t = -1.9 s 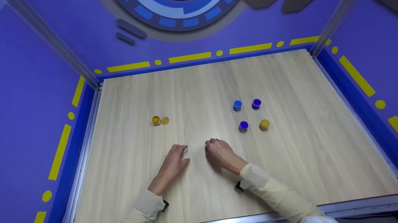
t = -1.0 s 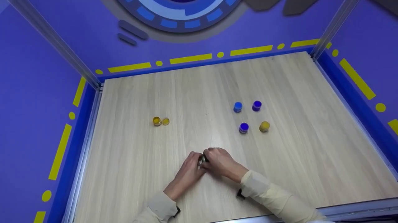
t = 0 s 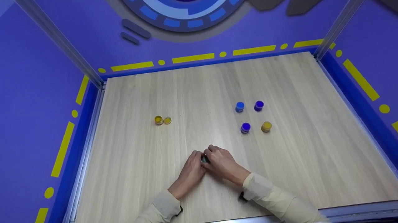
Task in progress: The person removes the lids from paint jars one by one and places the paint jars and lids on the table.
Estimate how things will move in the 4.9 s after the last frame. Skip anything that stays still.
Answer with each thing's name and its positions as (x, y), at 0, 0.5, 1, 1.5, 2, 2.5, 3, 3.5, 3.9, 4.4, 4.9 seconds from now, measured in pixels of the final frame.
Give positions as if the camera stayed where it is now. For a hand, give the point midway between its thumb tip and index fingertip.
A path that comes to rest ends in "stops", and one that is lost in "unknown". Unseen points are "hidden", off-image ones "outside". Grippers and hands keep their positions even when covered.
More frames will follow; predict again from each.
right hand: (206, 162) (205, 162) (205, 165) (206, 166) (211, 152) (205, 157) (205, 161) (204, 166) (206, 157) (210, 152) (204, 161)

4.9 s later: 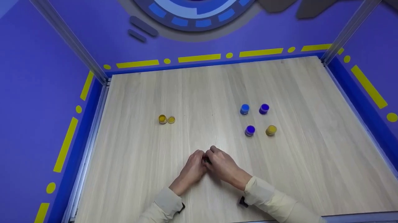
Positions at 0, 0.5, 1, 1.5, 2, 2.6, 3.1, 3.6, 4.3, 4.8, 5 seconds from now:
right hand: (208, 162) (208, 166) (210, 160) (216, 150) (209, 162) (209, 166) (209, 167) (214, 152) (208, 160) (207, 165) (207, 167)

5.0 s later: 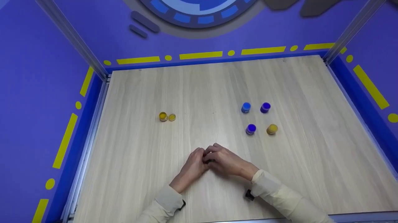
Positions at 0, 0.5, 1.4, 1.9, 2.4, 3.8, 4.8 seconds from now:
right hand: (207, 166) (209, 165) (209, 157) (208, 161) (208, 165) (208, 162) (209, 159)

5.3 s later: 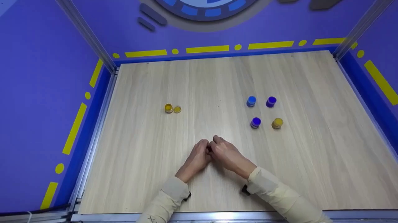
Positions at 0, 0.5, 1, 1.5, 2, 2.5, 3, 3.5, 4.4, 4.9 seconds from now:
green paint jar: hidden hidden hidden hidden hidden hidden (215, 150) (215, 151) (210, 136) (205, 123)
green jar lid: (210, 148) (210, 148) (210, 148) (210, 148) (214, 147) (218, 145) (222, 144) (228, 143) (234, 140) (236, 138)
left hand: (212, 154) (213, 154) (215, 153) (212, 153) (213, 155) (215, 154) (217, 154) (219, 153) (213, 139) (207, 127)
right hand: (213, 152) (214, 153) (215, 149) (215, 151) (214, 155) (215, 154) (222, 149) (229, 144) (236, 141) (238, 139)

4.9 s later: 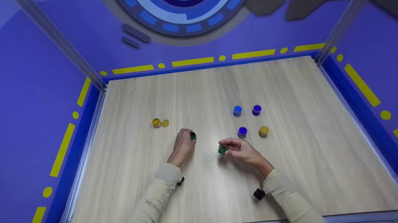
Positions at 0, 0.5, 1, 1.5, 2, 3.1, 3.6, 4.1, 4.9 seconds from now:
green paint jar: (193, 136) (187, 124) (183, 119) stops
green jar lid: (223, 150) (223, 149) (222, 143) (212, 130) (203, 116) (192, 114) (191, 117) stops
left hand: (196, 139) (191, 128) (185, 123) (184, 121) stops
right hand: (224, 150) (224, 149) (223, 143) (212, 132) (203, 118) (194, 116) (192, 119) (191, 119) (206, 120)

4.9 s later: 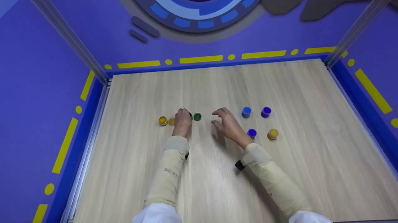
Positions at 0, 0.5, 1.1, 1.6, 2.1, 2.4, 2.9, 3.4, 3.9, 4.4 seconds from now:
dark blue paint jar: (252, 134) (251, 133) (250, 133) (249, 134) (248, 136) (246, 139) (239, 144) (229, 151) (217, 157) (217, 158)
left hand: (190, 119) (190, 119) (190, 120) (191, 119) (189, 122) (192, 132) (208, 149) (217, 158) stops
right hand: (215, 120) (247, 124) (249, 133) (250, 135) (249, 138) (246, 142) (238, 147) (228, 154) (219, 159) (219, 160)

